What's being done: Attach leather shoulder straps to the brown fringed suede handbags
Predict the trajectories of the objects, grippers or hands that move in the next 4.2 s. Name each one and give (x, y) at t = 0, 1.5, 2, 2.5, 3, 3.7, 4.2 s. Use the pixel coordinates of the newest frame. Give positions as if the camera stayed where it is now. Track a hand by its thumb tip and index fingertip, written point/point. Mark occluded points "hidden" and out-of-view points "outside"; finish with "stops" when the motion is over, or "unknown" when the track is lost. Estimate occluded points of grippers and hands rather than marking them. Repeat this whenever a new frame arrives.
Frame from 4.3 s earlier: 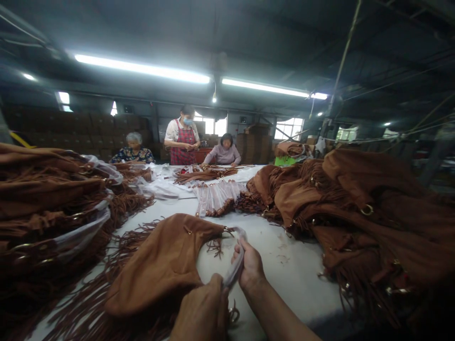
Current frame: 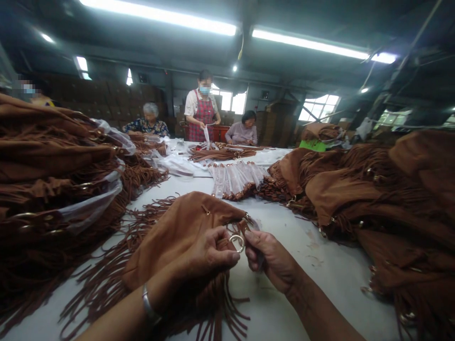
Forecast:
plastic-wrapped leather shoulder strap: (254, 228) (243, 235) (243, 237) (248, 241) (245, 235) (247, 223) (239, 227)
left hand: (247, 255)/(232, 244) (230, 269)/(225, 254) (233, 276)/(228, 259) (230, 269)/(226, 253) (233, 265)/(237, 244) (226, 254)/(229, 235) (225, 254)/(226, 242)
right hand: (245, 230)/(244, 245) (229, 243)/(237, 256) (230, 248)/(238, 257) (238, 247)/(239, 260) (233, 242)/(236, 256) (236, 231)/(241, 247) (228, 228)/(235, 245)

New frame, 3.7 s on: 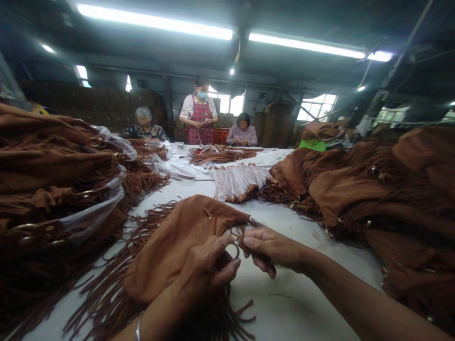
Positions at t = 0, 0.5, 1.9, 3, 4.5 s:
plastic-wrapped leather shoulder strap: (252, 227) (244, 231) (256, 234) (242, 232) (263, 233)
left hand: (232, 261)/(234, 240) (231, 260)/(232, 248) (237, 278)/(238, 260) (237, 260)/(235, 246) (244, 281)/(236, 263)
right hand: (242, 237)/(247, 252) (233, 233)/(241, 251) (240, 254)/(248, 272) (236, 242)/(247, 255) (247, 263)/(260, 276)

